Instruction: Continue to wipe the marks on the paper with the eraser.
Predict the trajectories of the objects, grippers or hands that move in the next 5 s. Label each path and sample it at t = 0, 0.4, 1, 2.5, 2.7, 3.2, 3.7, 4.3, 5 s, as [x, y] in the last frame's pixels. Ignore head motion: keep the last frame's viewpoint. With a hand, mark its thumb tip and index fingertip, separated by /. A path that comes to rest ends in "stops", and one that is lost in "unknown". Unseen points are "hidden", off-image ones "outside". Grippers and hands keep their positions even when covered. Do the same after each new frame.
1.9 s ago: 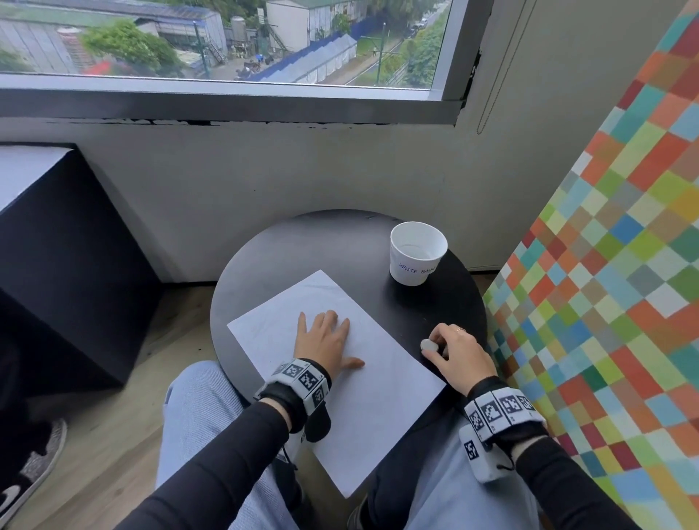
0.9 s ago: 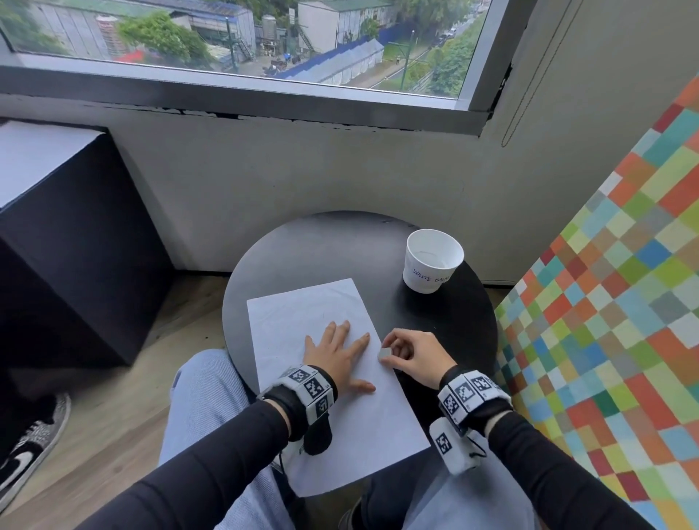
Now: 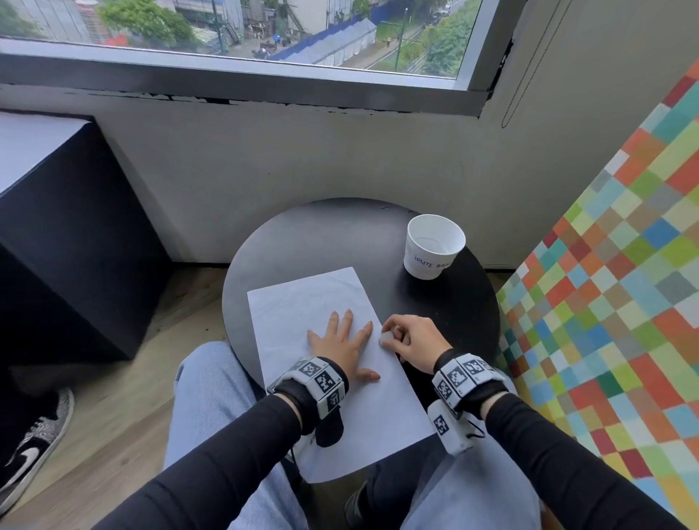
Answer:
white paper sheet: [333, 367] [333, 367] [332, 370] [333, 384] stops
small grey-white eraser: [387, 338] [385, 354] [399, 329] [390, 363] [390, 350] [391, 348] [384, 354] [381, 352] [381, 338]
left hand: [380, 373]/[369, 320] [378, 377]/[369, 321] [377, 389]/[361, 324] [385, 386]/[377, 325] stops
right hand: [384, 346]/[384, 342] [383, 353]/[383, 348] [398, 330]/[401, 330] [386, 364]/[385, 357] [389, 355]/[389, 349] [389, 355]/[388, 350] [382, 357]/[381, 351] [379, 354]/[378, 348] [379, 344]/[378, 341]

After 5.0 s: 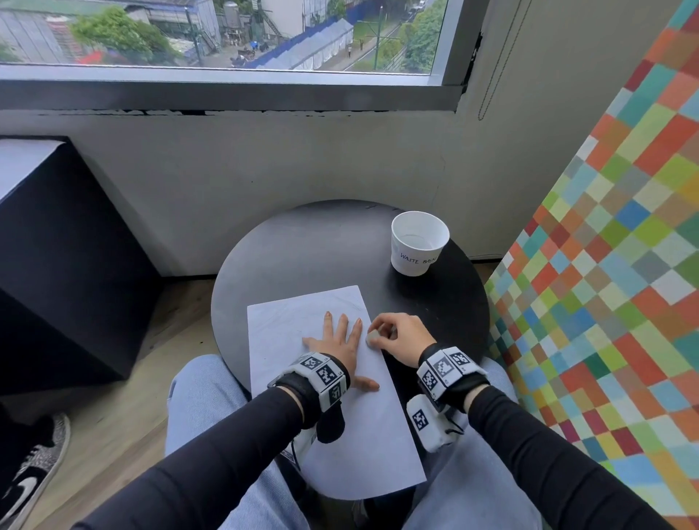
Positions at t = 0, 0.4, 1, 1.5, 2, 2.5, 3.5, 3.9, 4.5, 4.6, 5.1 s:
white paper sheet: [325, 386] [325, 386] [325, 386] [325, 386] [325, 386] [325, 386] [339, 390] stops
small grey-white eraser: [372, 338] [374, 342] [373, 338] [368, 342] [360, 360] [354, 371] [369, 334] [358, 353] [358, 341] [361, 334] [360, 330]
left hand: [379, 387]/[356, 320] [378, 387]/[355, 321] [371, 393]/[354, 320] [358, 395]/[352, 317] [360, 395]/[352, 317] [360, 395]/[351, 317] [356, 382]/[350, 315] [356, 383]/[349, 314] [357, 382]/[345, 312] [357, 382]/[345, 312] [356, 382]/[339, 310]
right hand: [370, 344]/[369, 341] [370, 350]/[368, 346] [371, 340]/[370, 337] [367, 346]/[363, 343] [362, 355]/[358, 349] [356, 369]/[353, 363] [367, 342]/[364, 338] [363, 350]/[360, 345] [358, 346]/[355, 341] [358, 344]/[356, 339] [358, 335]/[357, 332]

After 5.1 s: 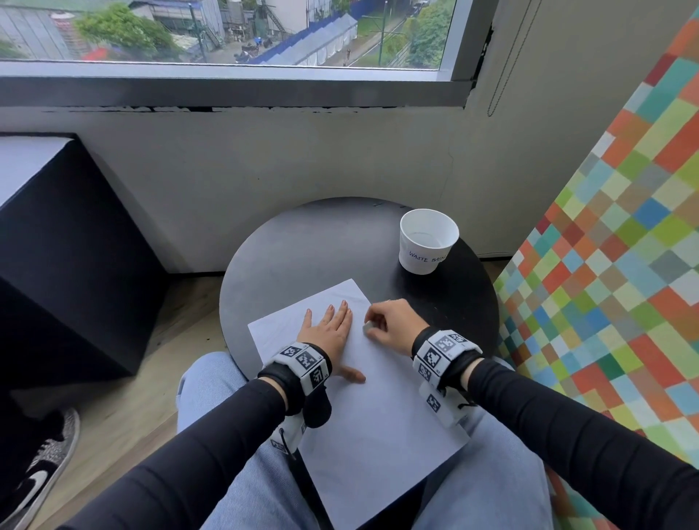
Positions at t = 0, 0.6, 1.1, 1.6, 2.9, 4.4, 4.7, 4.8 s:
small grey-white eraser: [368, 328] [377, 331] [367, 331] [367, 325] [362, 332] [370, 366] [369, 364] [372, 358]
left hand: [365, 381]/[347, 308] [366, 380]/[347, 308] [366, 380]/[347, 308] [367, 378]/[338, 306] [365, 381]/[343, 307] [358, 392]/[360, 321] stops
right hand: [366, 333]/[365, 330] [377, 334]/[377, 330] [369, 332]/[369, 328] [364, 330]/[362, 329] [363, 332]/[362, 328] [371, 366]/[373, 365] [370, 365]/[369, 363] [372, 359]/[370, 356]

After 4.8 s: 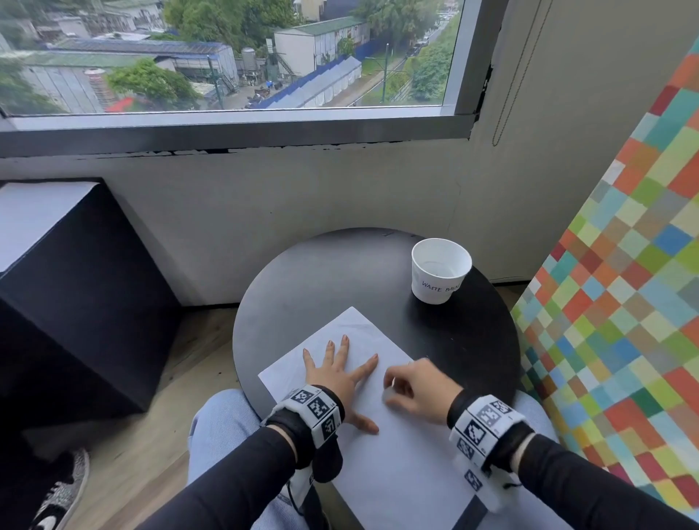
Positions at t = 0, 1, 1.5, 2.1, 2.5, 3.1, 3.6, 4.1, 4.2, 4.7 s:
white paper sheet: [375, 423] [375, 423] [375, 423] [375, 423] [375, 423] [370, 414] [377, 393] stops
small grey-white eraser: [389, 394] [377, 392] [385, 371] [376, 369] [365, 392] [390, 344] [412, 393] [413, 388] [395, 387] [377, 389]
left hand: [377, 432]/[375, 353] [376, 433]/[369, 350] [377, 431]/[365, 347] [377, 432]/[359, 344] [377, 431]/[355, 343] [381, 418]/[348, 339] [363, 403]/[341, 345] [353, 421]/[357, 354] [354, 422]/[357, 355] [366, 426]/[355, 352]
right hand: [389, 396]/[387, 392] [379, 394]/[378, 392] [381, 379]/[379, 375] [374, 377]/[374, 374] [369, 390]/[369, 387] [389, 349]/[394, 350] [413, 390]/[415, 394] [409, 387]/[411, 390] [395, 387]/[396, 387] [374, 386]/[373, 381]

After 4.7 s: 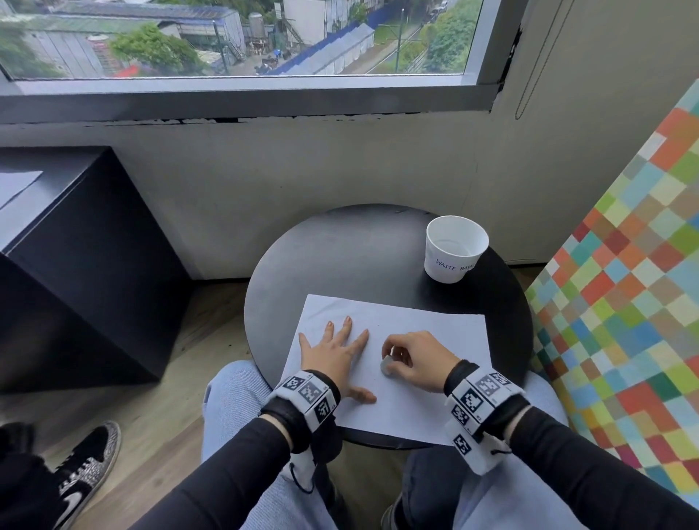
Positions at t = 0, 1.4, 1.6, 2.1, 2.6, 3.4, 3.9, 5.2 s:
small grey-white eraser: [388, 365] [375, 353] [384, 368] [372, 365] [369, 357] [377, 364] [379, 361] [370, 345]
left hand: [375, 400]/[366, 328] [376, 400]/[362, 325] [376, 400]/[361, 325] [378, 398]/[358, 323] [378, 400]/[352, 322] [371, 412]/[352, 322] [373, 412]/[352, 322] [355, 405]/[351, 319]
right hand: [385, 362]/[383, 357] [375, 359]/[373, 354] [382, 361]/[380, 356] [373, 370]/[370, 364] [368, 364]/[366, 359] [376, 370]/[371, 364] [378, 368]/[373, 362] [366, 349]/[367, 348]

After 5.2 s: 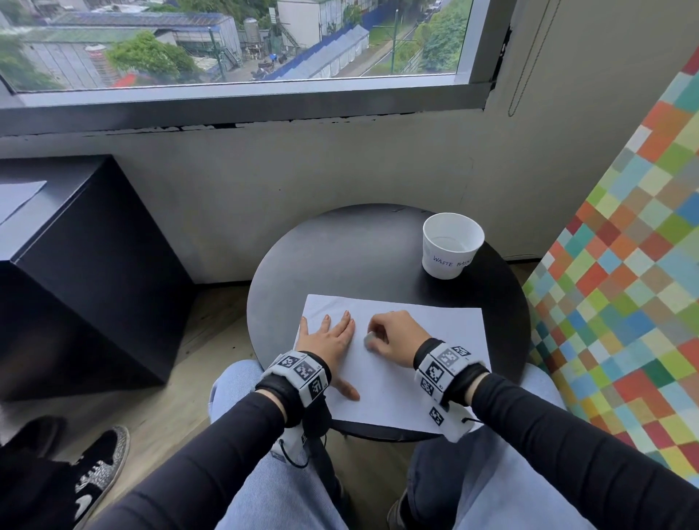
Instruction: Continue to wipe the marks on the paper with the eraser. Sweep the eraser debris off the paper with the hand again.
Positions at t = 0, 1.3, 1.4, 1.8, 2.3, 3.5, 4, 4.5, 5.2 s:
small grey-white eraser: [370, 341] [361, 374] [367, 363] [373, 355] [373, 362] [471, 364] [469, 371] [450, 361] [452, 362]
left hand: [357, 400]/[351, 317] [360, 398]/[349, 315] [359, 400]/[350, 315] [360, 401]/[349, 315] [360, 401]/[349, 315] [364, 376]/[329, 339] [366, 409]/[331, 344] [366, 402]/[333, 343] [363, 407]/[331, 332]
right hand: [366, 345]/[367, 344] [362, 370]/[362, 369] [370, 357]/[370, 356] [371, 362]/[370, 361] [373, 362]/[373, 361] [466, 363]/[471, 368] [466, 367]/[472, 366] [450, 356]/[455, 348] [380, 413]/[362, 375]

